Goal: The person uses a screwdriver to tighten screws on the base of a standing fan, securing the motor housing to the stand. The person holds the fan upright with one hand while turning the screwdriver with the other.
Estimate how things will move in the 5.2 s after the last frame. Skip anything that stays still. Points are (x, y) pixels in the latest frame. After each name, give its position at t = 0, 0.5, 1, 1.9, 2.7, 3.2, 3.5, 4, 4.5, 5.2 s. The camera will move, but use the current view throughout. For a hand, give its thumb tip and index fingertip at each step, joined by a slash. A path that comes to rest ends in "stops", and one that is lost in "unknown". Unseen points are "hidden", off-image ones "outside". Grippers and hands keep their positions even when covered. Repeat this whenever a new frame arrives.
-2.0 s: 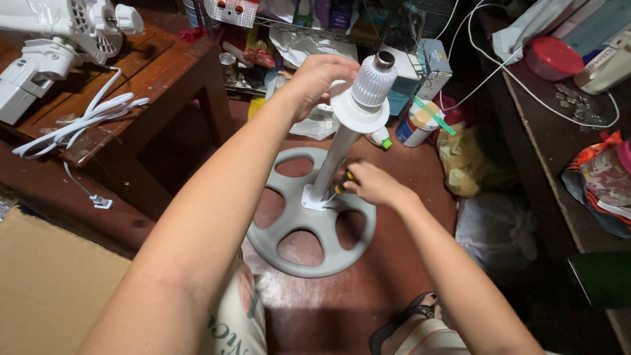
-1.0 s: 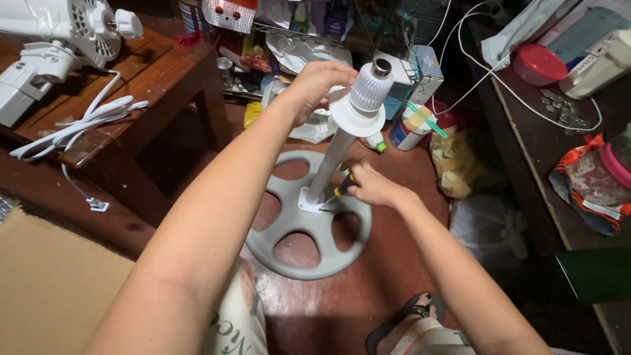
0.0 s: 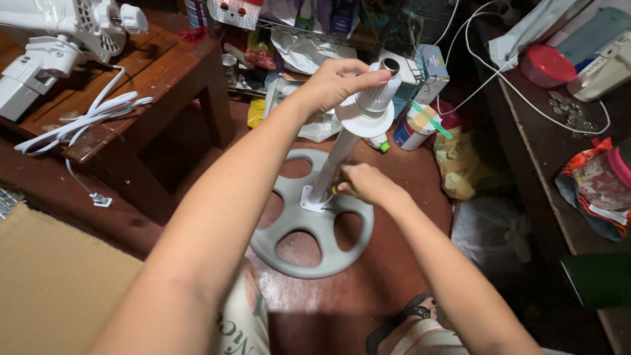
yellow and black screwdriver: (336, 189) (339, 191) (343, 189) (346, 188) (340, 189) (338, 189) (338, 188) (330, 191) (323, 191) (321, 191)
right hand: (339, 188)/(345, 179) (338, 188)/(349, 175) (342, 178)/(360, 175) (353, 188)/(354, 175) (346, 193)/(345, 180) (337, 184)/(345, 182) (338, 183)/(349, 180) (337, 193)/(339, 178) (331, 193)/(333, 179) (326, 193)/(328, 179)

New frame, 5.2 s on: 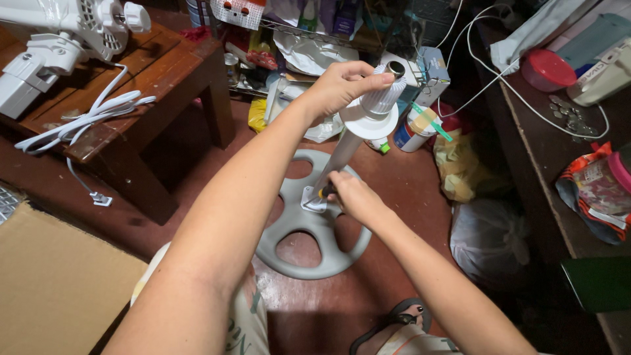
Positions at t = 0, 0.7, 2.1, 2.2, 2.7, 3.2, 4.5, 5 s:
right hand: (328, 194)/(330, 180) (317, 186)/(330, 177) (318, 182)/(332, 172) (318, 189)/(322, 173) (320, 189)/(330, 171) (318, 188)/(331, 171) (325, 186)/(321, 177) (313, 190)/(332, 176)

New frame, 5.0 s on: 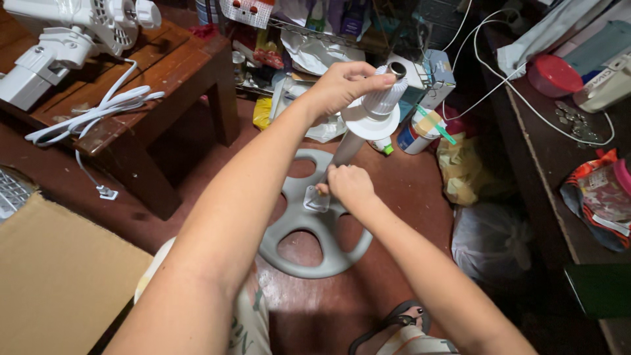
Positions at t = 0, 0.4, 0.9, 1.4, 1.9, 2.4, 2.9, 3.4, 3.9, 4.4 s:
yellow and black screwdriver: (321, 190) (319, 187) (324, 180) (318, 183) (321, 183) (352, 194) (354, 197) (351, 194) (342, 189) (351, 187)
left hand: (387, 82)/(384, 87) (386, 81)/(382, 87) (387, 79)/(384, 85) (387, 79)/(382, 84) (385, 80)/(383, 85) (388, 83)/(385, 88) (389, 82)/(386, 87) (389, 82)/(384, 87) (389, 83)/(384, 89) (384, 101)/(379, 90)
right hand: (318, 189)/(336, 176) (316, 194)/(328, 178) (318, 182)/(335, 172) (315, 183)/(327, 171) (319, 178)/(331, 170) (360, 197)/(359, 182) (363, 200)/(362, 186) (362, 196)/(356, 189) (345, 189)/(347, 180) (359, 192)/(356, 178)

